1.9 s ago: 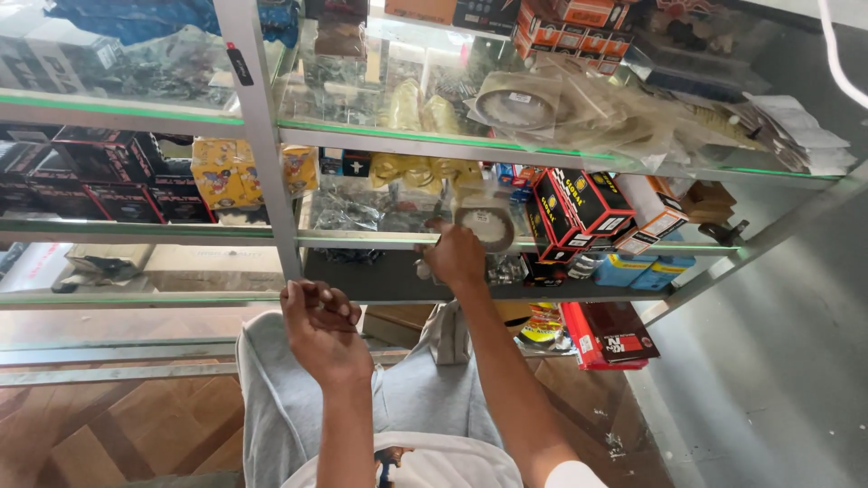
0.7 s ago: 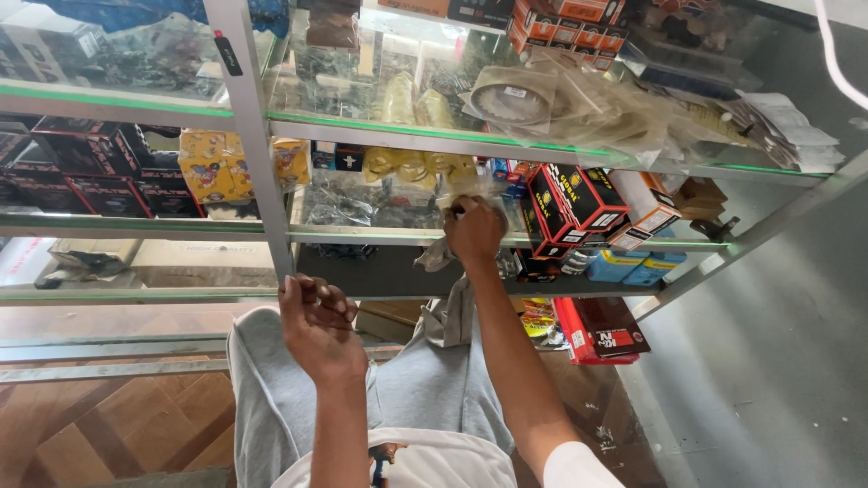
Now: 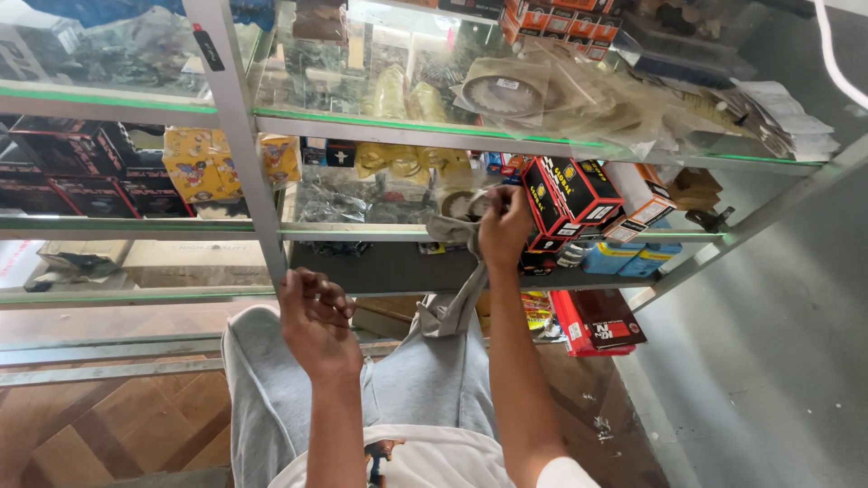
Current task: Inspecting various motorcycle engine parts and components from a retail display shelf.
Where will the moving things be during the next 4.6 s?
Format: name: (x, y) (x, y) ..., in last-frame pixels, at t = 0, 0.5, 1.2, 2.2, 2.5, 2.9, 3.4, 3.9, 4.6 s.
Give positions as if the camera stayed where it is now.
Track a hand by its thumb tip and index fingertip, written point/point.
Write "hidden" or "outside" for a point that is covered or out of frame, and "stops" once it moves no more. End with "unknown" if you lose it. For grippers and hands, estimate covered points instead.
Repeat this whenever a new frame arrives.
grey cleaning cloth: (458, 278) (432, 306) (402, 265) (420, 276) (424, 280) (430, 279) (431, 278) (437, 265) (398, 318)
clutch plate in clear bag: (464, 206) (453, 241) (371, 291) (407, 286) (411, 291) (418, 292) (417, 299) (422, 302) (387, 286)
left hand: (287, 278)/(308, 282) (420, 318)/(422, 246) (316, 289)/(381, 250) (408, 321)/(415, 252) (411, 328)/(426, 268) (421, 339)/(428, 261) (417, 344)/(434, 272) (415, 329)/(436, 273) (338, 309)/(383, 234)
right hand: (494, 193)/(496, 193) (433, 216)/(437, 218) (396, 271)/(402, 234) (431, 281)/(423, 264) (427, 288)/(427, 277) (441, 289)/(438, 270) (441, 285)/(441, 277) (447, 284)/(441, 261) (404, 328)/(405, 322)

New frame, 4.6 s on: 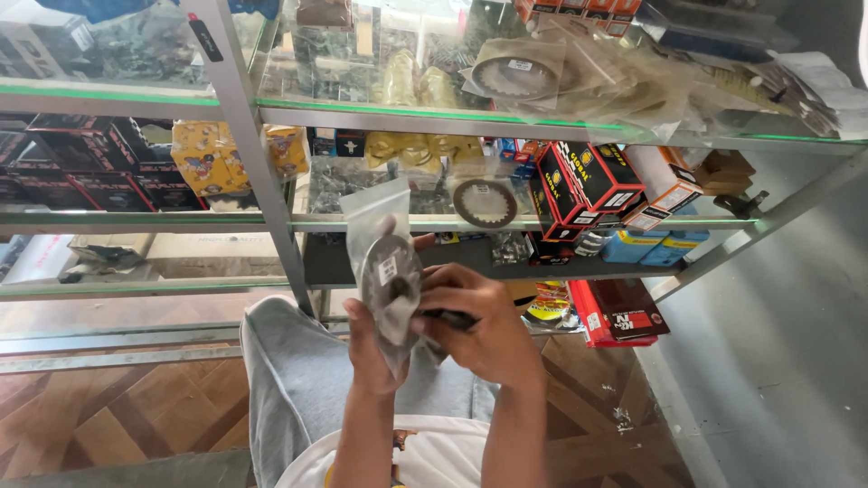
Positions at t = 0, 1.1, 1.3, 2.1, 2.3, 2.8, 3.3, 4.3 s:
grey cleaning cloth: (404, 309) (453, 278) (467, 258) (454, 240) (373, 271) (469, 218) (387, 305) (441, 339)
clutch plate in clear bag: (389, 278) (438, 302) (452, 296) (438, 290) (414, 256) (451, 300) (378, 283) (396, 276)
left hand: (341, 301)/(389, 224) (423, 309)/(451, 250) (446, 308)/(465, 253) (413, 301)/(450, 264) (402, 277)/(445, 265) (454, 317)/(458, 285) (302, 312)/(361, 222) (366, 260)/(368, 262)
right hand: (410, 320)/(411, 314) (458, 259)/(463, 256) (469, 263)/(473, 253) (470, 272)/(455, 243) (400, 316)/(389, 281) (495, 241)/(502, 229) (396, 340)/(387, 326) (461, 259)/(451, 248)

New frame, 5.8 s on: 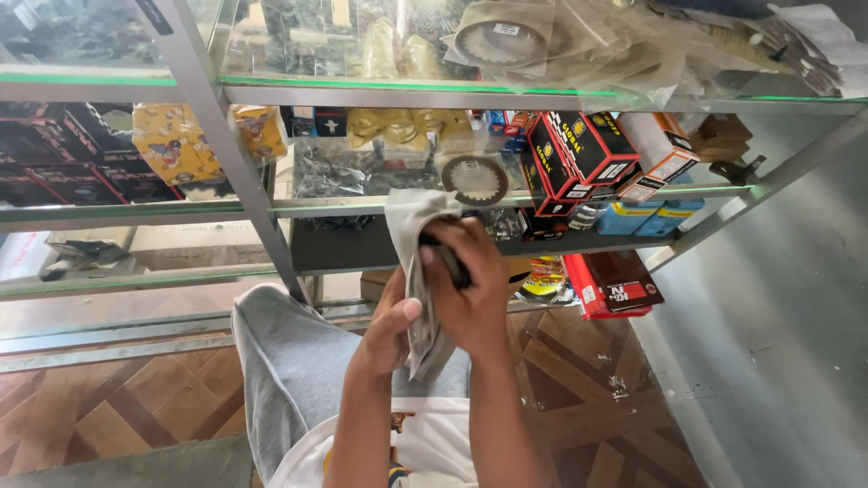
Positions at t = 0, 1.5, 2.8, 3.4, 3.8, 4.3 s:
grey cleaning cloth: (431, 291) (419, 294) (405, 277) (408, 286) (380, 297) (414, 295)
clutch plate in clear bag: (414, 282) (406, 281) (381, 278) (389, 269) (361, 277) (400, 277)
left hand: (420, 306)/(431, 238) (419, 302)/(424, 231) (374, 301)/(392, 211) (402, 319)/(401, 216) (335, 312)/(364, 203) (401, 304)/(399, 218)
right hand: (429, 245)/(422, 228) (416, 266)/(407, 247) (395, 253)/(387, 246) (402, 259)/(398, 250) (381, 321)/(380, 320) (411, 263)/(402, 256)

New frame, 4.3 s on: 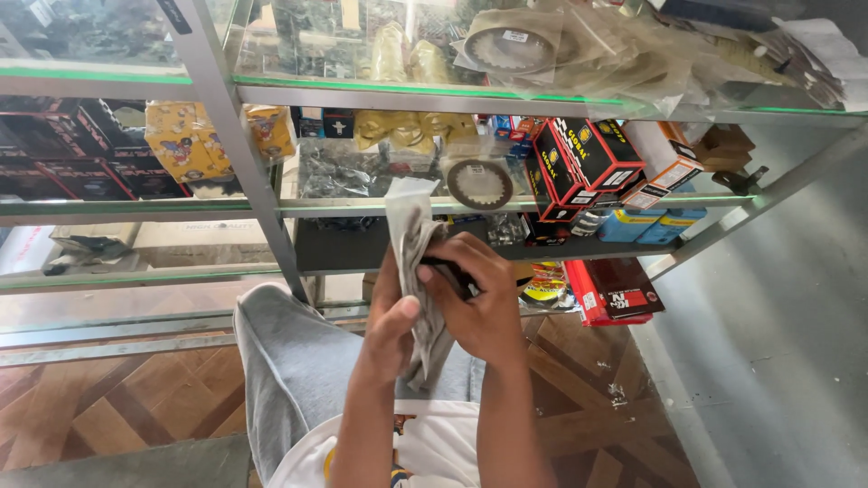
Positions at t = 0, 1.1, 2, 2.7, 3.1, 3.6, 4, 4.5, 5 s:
grey cleaning cloth: (425, 296) (383, 292) (489, 212) (509, 202) (530, 202) (573, 258) (561, 268) (513, 261) (345, 244)
clutch plate in clear bag: (410, 278) (361, 268) (526, 54) (519, 50) stops
clutch plate in clear bag: (480, 184) (480, 184) (480, 184) (480, 184) (480, 184) (484, 183) (456, 149) (457, 201) (454, 256)
left hand: (410, 305)/(408, 219) (352, 283)/(359, 211) (380, 249)/(350, 219) (429, 228)/(410, 179) (453, 223)/(452, 183) (457, 214)/(469, 197) (419, 146)/(429, 145) (395, 183)/(396, 183) (310, 305)/(351, 229)
right hand: (422, 263)/(413, 256) (382, 311)/(380, 302) (556, 79)/(545, 91) (596, 57)/(599, 78) (628, 109)/(631, 112) (686, 185)/(662, 195) (653, 204)/(638, 206) (541, 207)/(550, 198) (417, 276)/(411, 212)

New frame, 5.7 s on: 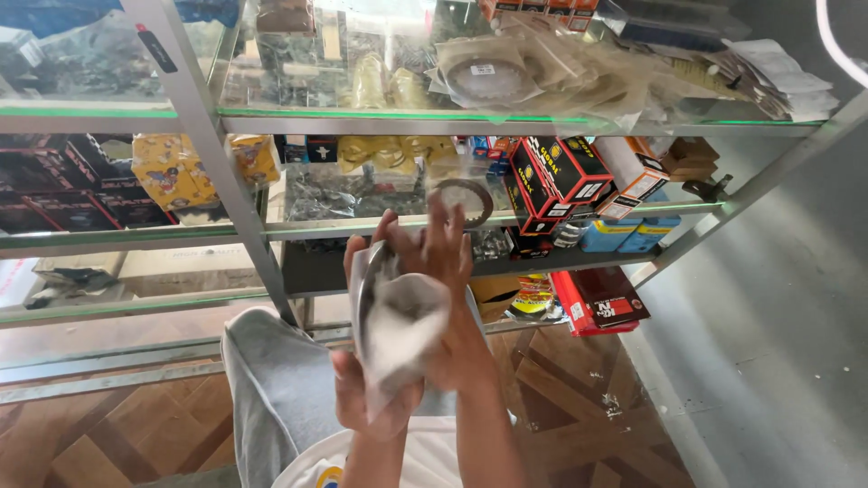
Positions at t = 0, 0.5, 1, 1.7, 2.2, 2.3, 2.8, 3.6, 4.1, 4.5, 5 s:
grey cleaning cloth: (404, 325) (429, 290) (363, 347) (376, 323) (423, 328) (415, 337) (447, 323) (436, 321) (442, 325) (438, 306) (408, 337)
clutch plate in clear bag: (376, 309) (374, 320) (325, 306) (340, 296) (396, 286) (391, 282) (427, 291) (411, 305) (422, 296) (409, 304) (376, 304)
left hand: (326, 369)/(360, 243) (389, 395)/(344, 258) (334, 281)/(309, 247) (351, 328)/(319, 237) (387, 318)/(372, 230) (379, 312)/(377, 228) (419, 317)/(433, 237) (403, 329)/(415, 238) (414, 318)/(432, 234) (402, 327)/(413, 236) (364, 321)/(382, 235)
right hand: (400, 301)/(397, 226) (439, 263)/(449, 258) (398, 353)/(355, 303) (354, 320)/(351, 291) (412, 274)/(411, 254) (416, 281)/(416, 261) (465, 273)/(449, 256) (443, 274)/(439, 257) (465, 274)/(447, 259) (442, 264)/(446, 248) (399, 292)/(398, 274)

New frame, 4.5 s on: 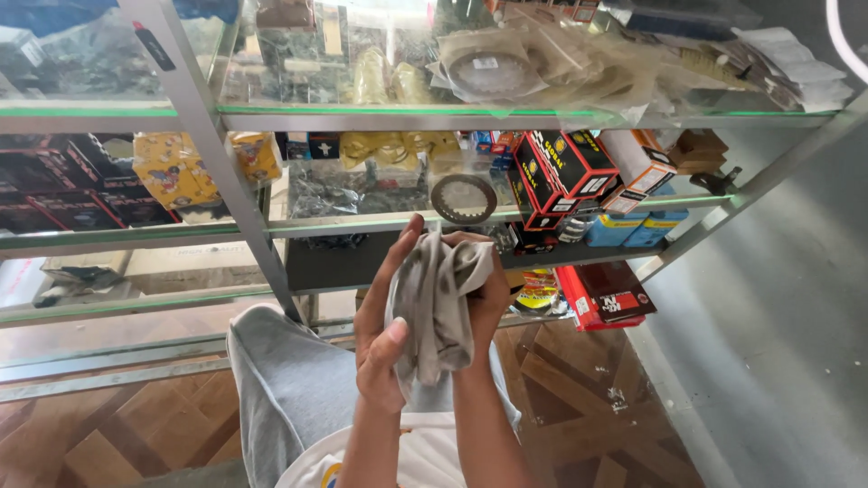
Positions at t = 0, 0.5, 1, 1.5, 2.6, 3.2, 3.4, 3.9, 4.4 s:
grey cleaning cloth: (438, 305) (407, 337) (420, 331) (426, 321) (439, 310) (440, 310) (442, 319) (440, 311) (436, 317)
clutch plate in clear bag: (406, 305) (373, 305) (394, 293) (402, 291) (404, 303) (404, 303) (407, 298) (403, 304) (394, 307)
left hand: (399, 329)/(411, 234) (361, 323)/(379, 234) (383, 321)/(402, 234) (395, 323)/(407, 236) (397, 341)/(408, 249) (398, 341)/(411, 251) (401, 327)/(416, 243) (398, 346)/(412, 253) (388, 337)/(407, 248)
right hand: (442, 262)/(446, 246) (398, 292)/(396, 273) (420, 286)/(418, 274) (427, 291)/(422, 272) (451, 271)/(430, 259) (439, 272)/(423, 263) (433, 286)/(419, 277) (419, 274)/(411, 266) (399, 276)/(399, 267)

